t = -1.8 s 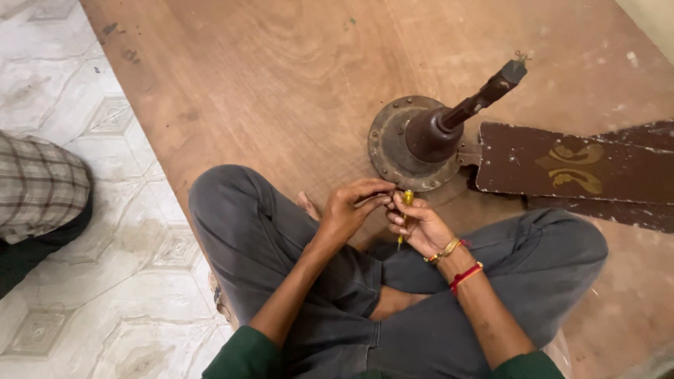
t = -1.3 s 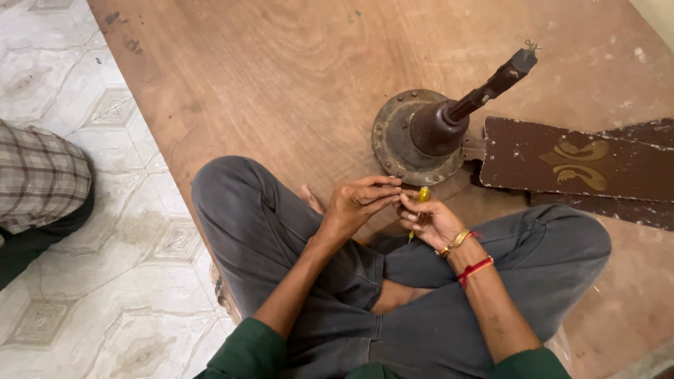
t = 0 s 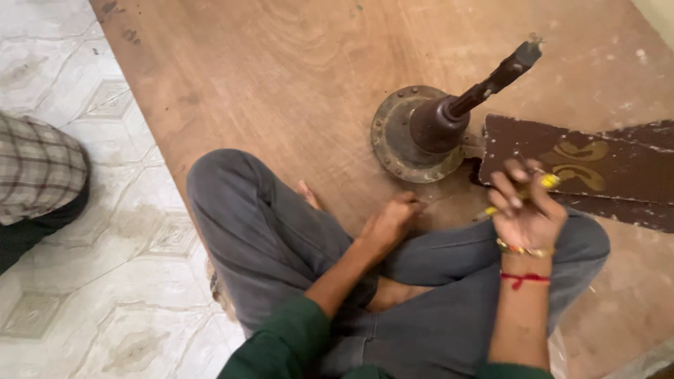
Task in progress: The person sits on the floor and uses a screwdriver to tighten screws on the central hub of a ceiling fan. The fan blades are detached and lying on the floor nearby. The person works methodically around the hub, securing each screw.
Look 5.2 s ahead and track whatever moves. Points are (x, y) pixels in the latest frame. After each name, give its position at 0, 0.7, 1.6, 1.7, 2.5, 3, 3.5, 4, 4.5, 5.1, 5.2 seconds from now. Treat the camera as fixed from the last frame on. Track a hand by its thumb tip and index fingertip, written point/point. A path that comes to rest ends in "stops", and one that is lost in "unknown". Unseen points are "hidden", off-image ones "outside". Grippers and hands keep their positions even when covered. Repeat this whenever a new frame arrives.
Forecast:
yellow screwdriver: (523, 194) (616, 331) (555, 294) (555, 296) (498, 181) (638, 135) (560, 140) (430, 205) (433, 210) (423, 219) (429, 220)
brown fan blade with gold motif: (577, 161) (577, 161) (577, 161) (577, 161) (566, 156) (650, 153) (615, 155) stops
small metal screw: hidden (652, 309) (571, 264) (569, 264) hidden hidden hidden (391, 198) (398, 200) stops
left hand: (412, 219)/(423, 208) (449, 220)/(478, 222) (453, 205)/(453, 202) (448, 206)/(450, 202) (372, 201)/(373, 200) (374, 202)/(375, 202) (378, 199)/(383, 198) (384, 199)/(389, 197) (388, 203)/(392, 197) (394, 209)/(398, 199) (394, 210)/(397, 198)
right hand: (542, 178)/(533, 167) (662, 318)/(656, 305) (577, 273)/(569, 260) (575, 271)/(567, 257) (485, 166)/(474, 165) (621, 152)/(635, 157) (543, 138)/(549, 135) (400, 201)/(403, 194) (405, 206)/(406, 198) (408, 210)/(401, 210) (409, 209)/(400, 211)

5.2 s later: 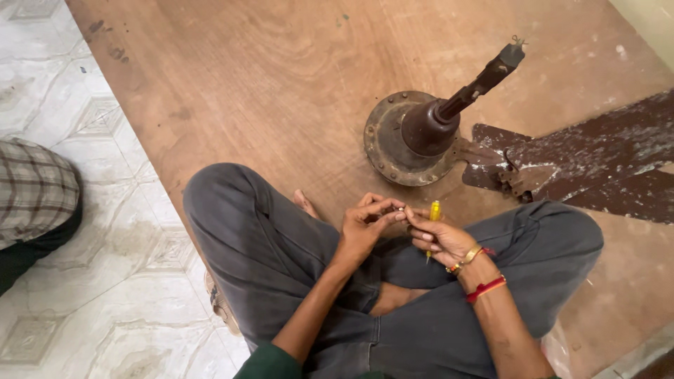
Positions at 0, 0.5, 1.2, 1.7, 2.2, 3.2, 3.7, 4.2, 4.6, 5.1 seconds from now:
yellow screwdriver: (433, 222) (484, 158) (470, 156) (461, 156) (469, 153) (478, 152) (470, 155) stops
left hand: (399, 214)/(401, 202) (400, 220)/(399, 201) (395, 219)/(397, 206) (397, 221)/(398, 206) (405, 233)/(417, 226) (395, 195)/(403, 188) (393, 192)/(401, 182) (381, 186)/(395, 190) (386, 190)/(399, 182) (394, 194)/(400, 181)
right hand: (412, 213)/(403, 215) (470, 159)/(473, 151) (473, 158)/(466, 146) (460, 162)/(464, 147) (455, 148)/(465, 156) (462, 146)/(470, 145) (453, 149)/(467, 146) (452, 149)/(468, 153) (455, 150)/(465, 147) (453, 152)/(461, 150)

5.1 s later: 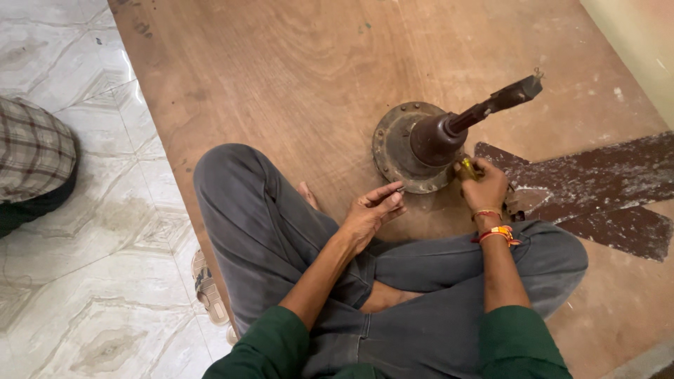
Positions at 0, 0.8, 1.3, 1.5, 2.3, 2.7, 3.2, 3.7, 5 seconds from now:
yellow screwdriver: (469, 167) (469, 168) (466, 171) (467, 172) (465, 172) (465, 174) (464, 176) (471, 171) (488, 161)
left hand: (396, 195)/(402, 185) (397, 197)/(403, 187) (397, 197)/(403, 188) (397, 198)/(403, 189) (398, 197)/(403, 190) (397, 196)/(402, 189) (397, 197)/(403, 190) (395, 195)/(402, 192) (389, 210)/(388, 186)
right hand: (457, 164)/(464, 163) (455, 162)/(470, 173) (452, 165)/(468, 170) (454, 165)/(469, 168) (452, 169)/(466, 168) (458, 170)/(465, 165) (456, 171)/(465, 166) (460, 162)/(468, 161) (473, 159)/(479, 150)

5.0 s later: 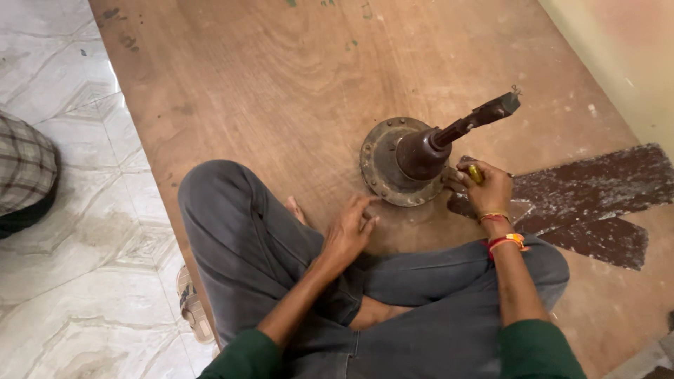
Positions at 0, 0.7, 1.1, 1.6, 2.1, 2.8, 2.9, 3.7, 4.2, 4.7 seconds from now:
yellow screwdriver: (475, 173) (459, 173) (460, 171) (463, 175) stops
left hand: (379, 222)/(378, 198) (352, 208)/(362, 175) (354, 216)/(363, 177) stops
right hand: (460, 171)/(465, 162) (460, 176)/(452, 164) (459, 174)/(454, 165) (451, 168)/(460, 167) stops

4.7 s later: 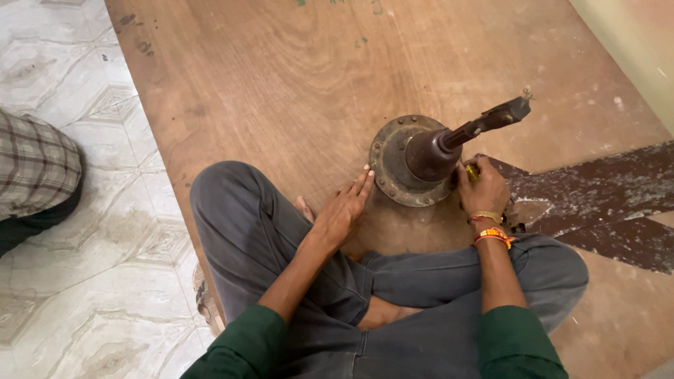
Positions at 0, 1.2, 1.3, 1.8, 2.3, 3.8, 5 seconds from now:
yellow screwdriver: (471, 172) (465, 170) (465, 171) (471, 172) (493, 174) (466, 175) (469, 170)
right hand: (458, 163)/(469, 163) (454, 167)/(462, 161) (454, 165)/(464, 162) (458, 165)/(467, 164) (508, 171)/(522, 169) (481, 169)/(490, 150) (477, 171)/(482, 155)

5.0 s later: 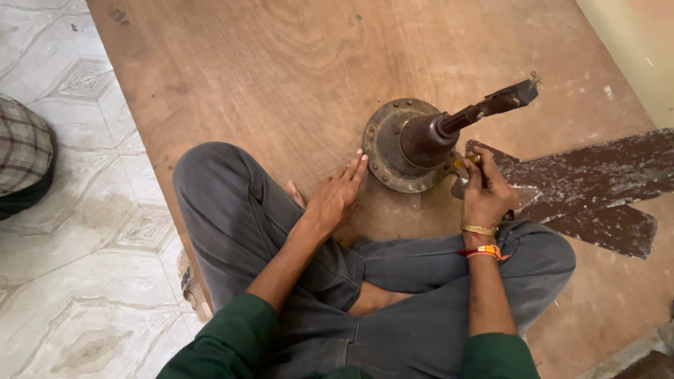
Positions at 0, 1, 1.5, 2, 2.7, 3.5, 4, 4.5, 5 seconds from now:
yellow screwdriver: (463, 161) (481, 157) (479, 154) (476, 154) (473, 152) stops
right hand: (471, 162)/(478, 146) (491, 157)/(502, 150) (487, 153)/(497, 145) (485, 153)/(499, 141) (482, 149)/(497, 132) (485, 148)/(497, 129) (476, 149)/(494, 131) (486, 148)/(503, 130) (480, 150)/(500, 126)

